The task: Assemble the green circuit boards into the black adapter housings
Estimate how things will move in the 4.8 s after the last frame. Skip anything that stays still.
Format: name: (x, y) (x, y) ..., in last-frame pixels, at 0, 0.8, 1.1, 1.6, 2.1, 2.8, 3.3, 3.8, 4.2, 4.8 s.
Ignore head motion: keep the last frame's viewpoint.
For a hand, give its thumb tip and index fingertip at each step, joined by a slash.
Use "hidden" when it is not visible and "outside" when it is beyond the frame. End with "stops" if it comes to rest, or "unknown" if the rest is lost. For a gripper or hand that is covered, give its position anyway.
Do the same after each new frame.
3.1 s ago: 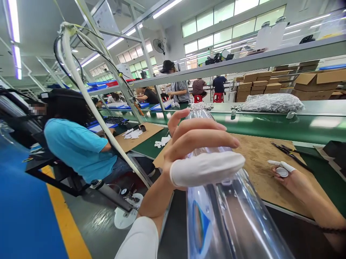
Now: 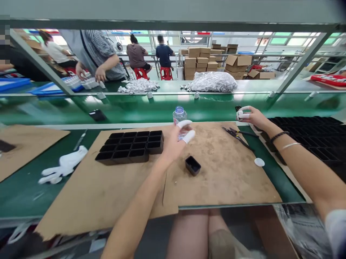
black adapter housing: (193, 165) (204, 189) (220, 229) outside outside outside outside (218, 254) (219, 234) (213, 215)
green circuit board with plug cover: (240, 114) outside hidden hidden hidden hidden hidden hidden hidden outside
left hand: (190, 135)/(188, 126) (207, 204)/(201, 175) (217, 242)/(215, 205) outside/(230, 239) outside/(233, 245) outside/(235, 253) outside/(231, 248) outside/(218, 221) (220, 256)/(225, 213) (215, 226)/(216, 196)
right hand: (238, 116)/(239, 113) (255, 209)/(251, 186) outside/(292, 238) outside outside outside outside (245, 257)/(243, 227) (242, 258)/(222, 209) (233, 217)/(226, 198)

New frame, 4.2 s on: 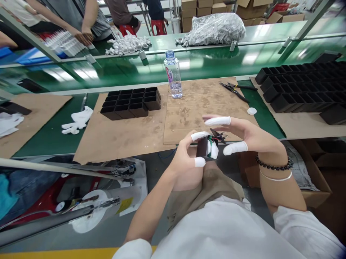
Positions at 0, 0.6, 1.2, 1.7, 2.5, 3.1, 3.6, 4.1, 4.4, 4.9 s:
black adapter housing: (204, 147) (201, 140) (201, 130) (201, 128) (201, 124) (203, 126) (197, 138) (201, 140) (200, 145) (192, 142)
green circuit board with plug cover: (212, 147) (209, 136) (206, 127) (204, 126) hidden hidden hidden hidden hidden (202, 135)
left hand: (204, 161)/(210, 137) (203, 149)/(205, 129) (203, 137)/(201, 121) (202, 135)/(201, 121) (185, 132)/(182, 122) (189, 133)/(186, 124) (207, 145)/(191, 127) (203, 151)/(190, 130) (201, 161)/(189, 136) (191, 154)/(185, 137)
right hand: (216, 152)/(205, 125) (216, 137)/(211, 125) (209, 128)/(207, 123) (205, 128)/(205, 128) (202, 128)/(200, 125) (203, 128)/(205, 123) (203, 133)/(195, 141) (204, 141)/(207, 137) (202, 140)/(200, 126) (216, 127)/(213, 118)

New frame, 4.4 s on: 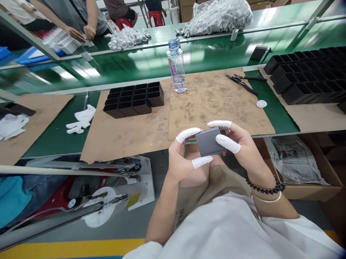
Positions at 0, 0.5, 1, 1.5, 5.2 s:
black adapter housing: (210, 142) (200, 137) (205, 111) (201, 40) (129, 44)
left hand: (212, 158)/(198, 132) (201, 151)/(192, 133) unknown
right hand: (213, 136)/(209, 121) (226, 122)/(223, 112) (213, 130)/(207, 106) (202, 67)/(202, 47) (260, 96)/(260, 95)

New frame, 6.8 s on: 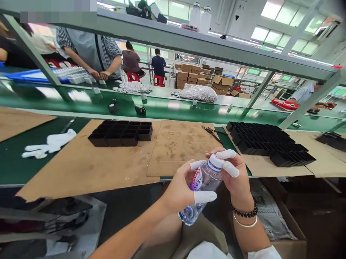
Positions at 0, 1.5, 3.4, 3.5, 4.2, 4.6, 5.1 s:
clear plastic water bottle: (200, 191) (191, 188) hidden (212, 23) stops
left hand: (219, 202)/(211, 168) (209, 195)/(208, 172) (187, 159)/(187, 151) (187, 159)/(188, 154) (184, 158)/(187, 151) (186, 138)/(184, 137) (179, 129)/(180, 126)
right hand: (218, 163)/(219, 159) (202, 164)/(209, 168) unknown

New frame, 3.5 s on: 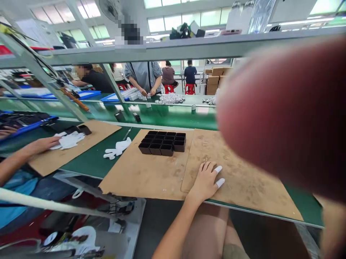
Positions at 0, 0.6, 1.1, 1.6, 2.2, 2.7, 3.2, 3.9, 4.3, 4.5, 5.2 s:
left hand: (222, 179)/(224, 172) (219, 178)/(223, 169) (220, 152)/(218, 150) (212, 141)/(213, 137) stops

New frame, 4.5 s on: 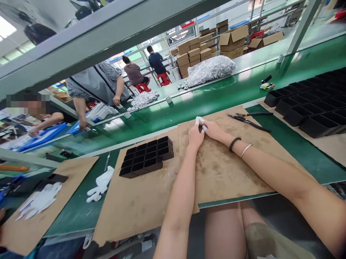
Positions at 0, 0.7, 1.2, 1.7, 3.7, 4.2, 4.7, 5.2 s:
green circuit board with plug cover: (267, 86) (267, 86) (267, 86) (267, 86) (210, 110) (218, 123) (226, 121) (222, 124)
black adapter housing: (165, 153) (165, 153) (165, 153) (165, 153) (165, 153) (177, 150) (189, 147) (200, 145)
left hand: (201, 131)/(202, 122) (201, 131)/(203, 125) (200, 130)/(200, 127) (199, 130)/(200, 134) (198, 126)/(199, 122) (170, 142)/(167, 134) (200, 142)/(196, 128) (209, 154)/(202, 135)
right hand: (206, 128)/(199, 125) (205, 128)/(200, 124) (204, 127)/(200, 124) (203, 125)/(204, 125) (214, 112)/(214, 107) (218, 128)/(216, 121) (218, 117)/(217, 119) (219, 121)/(216, 119)

